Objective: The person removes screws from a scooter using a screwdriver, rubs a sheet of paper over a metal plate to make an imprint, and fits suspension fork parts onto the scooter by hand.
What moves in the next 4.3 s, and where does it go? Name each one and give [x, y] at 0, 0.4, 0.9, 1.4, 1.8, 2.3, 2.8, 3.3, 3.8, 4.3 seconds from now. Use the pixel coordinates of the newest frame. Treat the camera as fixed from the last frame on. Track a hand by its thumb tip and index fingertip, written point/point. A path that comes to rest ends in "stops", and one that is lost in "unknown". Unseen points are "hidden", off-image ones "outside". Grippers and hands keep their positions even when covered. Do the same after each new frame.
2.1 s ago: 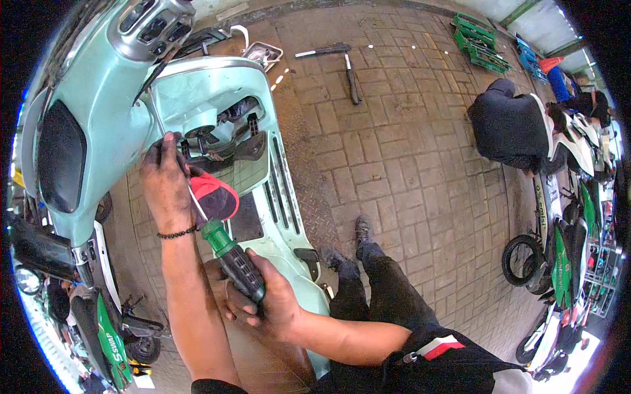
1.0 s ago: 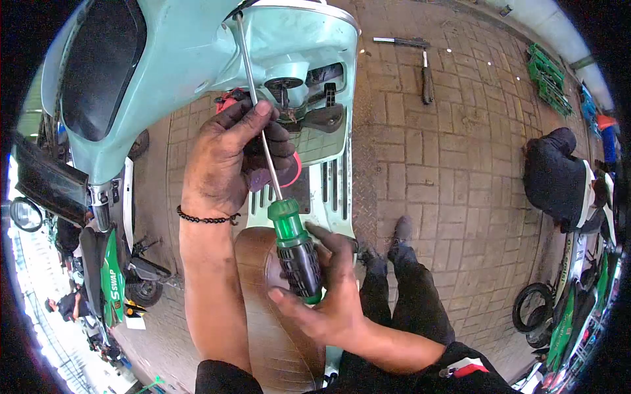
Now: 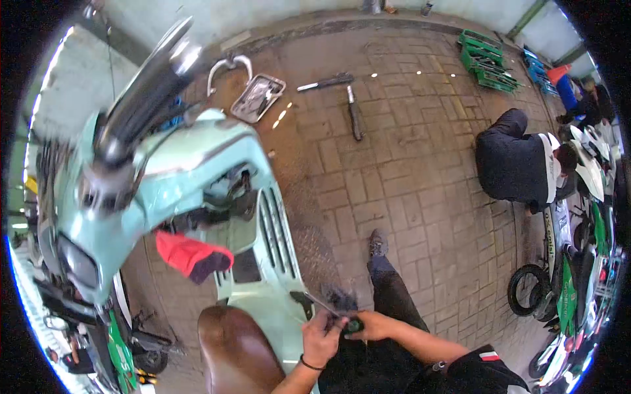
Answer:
long screwdriver with green and black handle: [333, 312] [407, 215] [355, 131] [353, 111] [357, 96] [354, 101] [345, 98] [344, 97] [349, 63] [327, 62]
left hand: [346, 317]/[337, 314] [432, 210]/[423, 212] [339, 119]/[346, 131] [346, 107]/[351, 113] [355, 94]/[364, 98] [358, 97]/[359, 104] [347, 93]/[350, 102] [344, 93]/[347, 99] [341, 49]/[351, 59] [343, 51]/[355, 47]
right hand: [346, 338]/[344, 318] [411, 255]/[409, 255] [427, 152]/[428, 157] [385, 105]/[389, 104] [385, 104]/[383, 99] [372, 96]/[372, 93] [358, 71]/[363, 73] [358, 69]/[357, 74] [369, 67]/[372, 74] [358, 46]/[350, 48]

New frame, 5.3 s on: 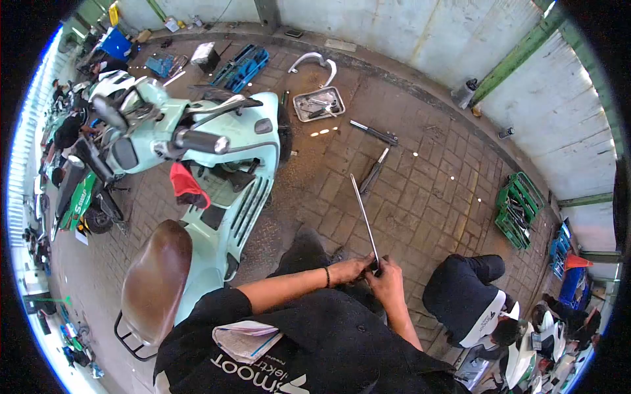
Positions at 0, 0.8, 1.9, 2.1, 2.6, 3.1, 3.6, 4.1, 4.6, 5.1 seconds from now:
long screwdriver with green and black handle: [373, 242] [271, 305] [223, 290] [225, 292] [238, 288] [257, 234] [256, 213] [256, 211] [254, 214] [253, 217]
left hand: [373, 255]/[372, 274] [208, 232]/[216, 234] [192, 230]/[199, 242] [194, 232]/[201, 243] [229, 234]/[230, 238] [263, 193]/[261, 197] [269, 177]/[268, 176] [271, 177]/[269, 177] [260, 203]/[260, 204] [260, 204]/[260, 207]
right hand: [367, 272]/[375, 265] [264, 311]/[270, 302] [241, 332]/[244, 311] [244, 333]/[246, 312] [238, 323]/[251, 312] [251, 255]/[258, 249] [247, 230]/[255, 224] [247, 228]/[255, 222] [252, 226]/[250, 221] [248, 238]/[242, 236]

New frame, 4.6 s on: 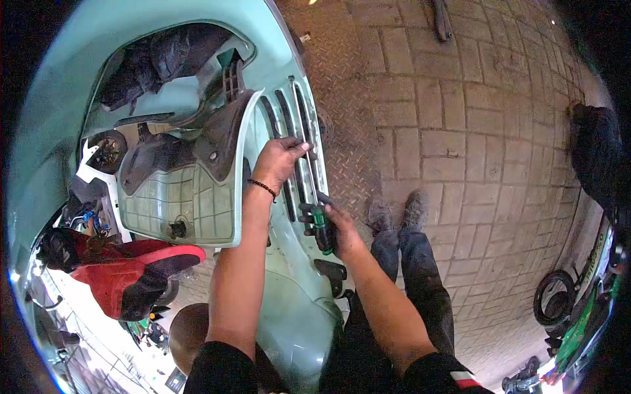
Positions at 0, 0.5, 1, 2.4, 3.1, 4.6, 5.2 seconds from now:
long screwdriver with green and black handle: [314, 177] [315, 184] [321, 178] [308, 187] [305, 190] [318, 183] [307, 183]
left hand: [311, 146]/[311, 148] [312, 147]/[314, 152] [318, 140]/[312, 141] [306, 130]/[309, 145] [299, 111]/[304, 126] [298, 107]/[308, 118] [295, 106]/[308, 118]
right hand: [327, 209]/[315, 194] [333, 232]/[318, 233] [340, 224]/[324, 224] [306, 245]/[319, 238] [328, 241]/[297, 243] [333, 232]/[320, 232] [312, 235]/[324, 225]

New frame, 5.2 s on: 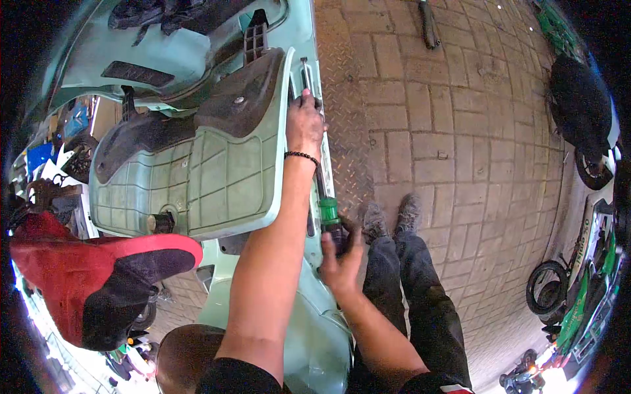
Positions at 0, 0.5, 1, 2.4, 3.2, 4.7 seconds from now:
long screwdriver with green and black handle: [320, 172] [318, 171] [319, 170] [323, 170] [327, 167] [540, 274]
left hand: [308, 89]/[320, 103] [308, 95]/[315, 108] [306, 94]/[315, 103] [310, 94]/[319, 103] [315, 94]/[322, 107] [535, 199]/[504, 196]
right hand: [327, 231]/[337, 221] [339, 226]/[322, 226] [321, 235]/[327, 227] [321, 227]/[339, 216] [356, 212]/[338, 223] [535, 308]/[537, 287]

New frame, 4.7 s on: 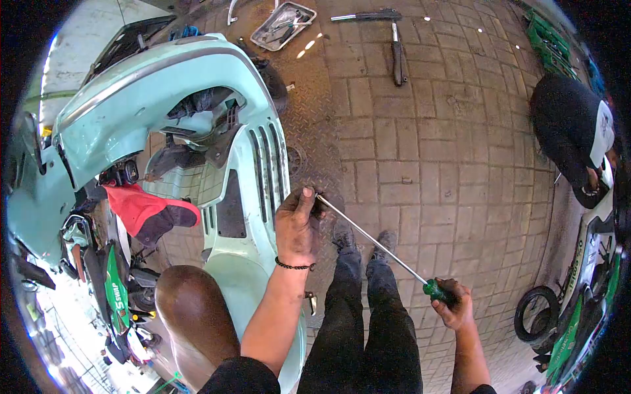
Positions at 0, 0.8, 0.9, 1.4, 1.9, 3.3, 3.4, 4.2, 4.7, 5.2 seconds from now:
long screwdriver with green and black handle: [394, 257] [393, 264] [395, 265] [380, 276] [381, 277] [353, 220] [339, 210] [275, 162] [251, 173] [217, 176]
small metal screw: [317, 195] [276, 204] [273, 203] [285, 212] [282, 213] hidden hidden hidden hidden hidden
left hand: [306, 187]/[316, 191] [261, 202]/[276, 192] [260, 203]/[275, 190] [278, 207]/[284, 195] [278, 212]/[282, 201] [203, 139]/[197, 121] [202, 123]/[202, 105] [200, 105]/[198, 100] stops
right hand: [432, 303]/[436, 284] [430, 316]/[433, 296] [431, 318]/[435, 298] [429, 321]/[436, 304] [435, 318]/[435, 298] [392, 285]/[396, 266] [369, 272]/[377, 254] [277, 221]/[297, 202] [251, 215]/[269, 196] [222, 206]/[231, 194]

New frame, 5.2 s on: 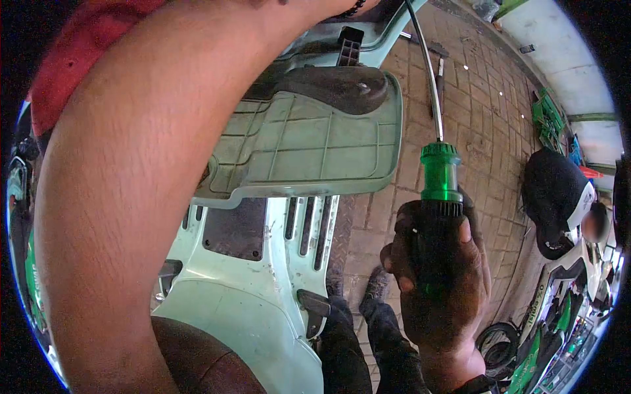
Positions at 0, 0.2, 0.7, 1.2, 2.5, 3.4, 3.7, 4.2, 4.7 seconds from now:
long screwdriver with green and black handle: [439, 133] [433, 122] [423, 117] [382, 97] [412, 100] [425, 103] [438, 101] [419, 94] [414, 97]
left hand: outside outside outside [392, 16]/[366, 13] [430, 76]/[399, 87] [436, 78]/[398, 89] [448, 78]/[425, 105] [432, 73]/[426, 96] [423, 54]/[411, 80]
right hand: [473, 215]/[433, 187] [468, 199]/[428, 176] [446, 186]/[416, 162] [439, 169]/[373, 143] [417, 221]/[360, 226] [454, 229]/[395, 237] [458, 223]/[396, 215] [456, 211]/[394, 214] [441, 223]/[385, 219]

